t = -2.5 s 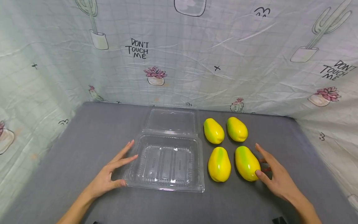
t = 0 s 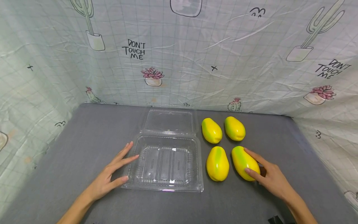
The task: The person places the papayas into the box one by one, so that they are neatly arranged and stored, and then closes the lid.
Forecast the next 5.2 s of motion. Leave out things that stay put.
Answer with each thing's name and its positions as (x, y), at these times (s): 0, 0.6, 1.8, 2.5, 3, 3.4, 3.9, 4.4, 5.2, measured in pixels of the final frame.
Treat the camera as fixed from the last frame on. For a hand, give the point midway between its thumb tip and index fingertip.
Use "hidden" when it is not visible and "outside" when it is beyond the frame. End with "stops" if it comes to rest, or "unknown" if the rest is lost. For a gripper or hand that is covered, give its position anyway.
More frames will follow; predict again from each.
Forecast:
yellow-green papaya: (245, 164) (248, 153) (216, 138) (194, 136) (171, 137) (163, 135) (155, 136) (153, 142) (150, 147)
right hand: (245, 160) (250, 153) (220, 143) (197, 141) (174, 142) (165, 139) (156, 141) (153, 146) (150, 150)

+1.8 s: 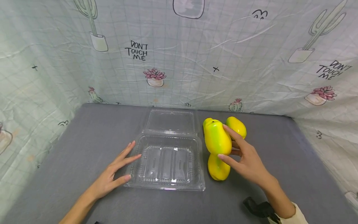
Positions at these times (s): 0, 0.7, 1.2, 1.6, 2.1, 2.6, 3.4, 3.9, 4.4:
yellow-green papaya: (218, 138) (196, 137) (173, 137) (165, 135) (157, 136) (155, 142) (152, 147) stops
right hand: (221, 143) (199, 141) (176, 142) (168, 139) (158, 141) (155, 146) (153, 150) stops

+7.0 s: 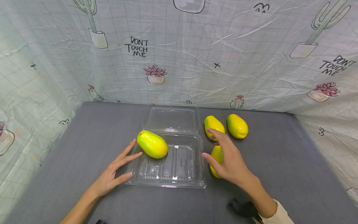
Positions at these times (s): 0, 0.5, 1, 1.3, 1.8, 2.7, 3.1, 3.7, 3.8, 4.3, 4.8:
yellow-green papaya: (216, 162) (216, 162) (216, 162) (216, 162) (216, 162) (219, 157) (219, 158) (220, 159) (221, 159) (227, 153) (220, 146)
right hand: (205, 143) (217, 148) (224, 152) (223, 154) (221, 157) (216, 161) (216, 161) (217, 161) (218, 161) (223, 157) (217, 153)

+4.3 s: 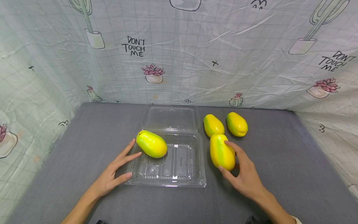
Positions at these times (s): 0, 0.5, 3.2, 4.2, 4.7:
yellow-green papaya: (222, 152) (215, 146) (180, 141) (180, 144) hidden
right hand: (222, 156) (216, 151) (181, 145) (178, 148) unknown

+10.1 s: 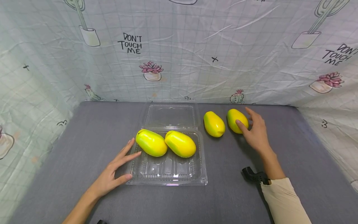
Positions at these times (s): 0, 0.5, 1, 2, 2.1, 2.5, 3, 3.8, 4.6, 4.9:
yellow-green papaya: (238, 121) (238, 121) (238, 121) (240, 119) (240, 118) (241, 116) (237, 113) (221, 114) (201, 122) (193, 125)
right hand: (241, 115) (238, 117) (238, 118) (242, 116) (242, 116) (244, 114) (241, 112) (224, 116) (204, 124) (196, 130)

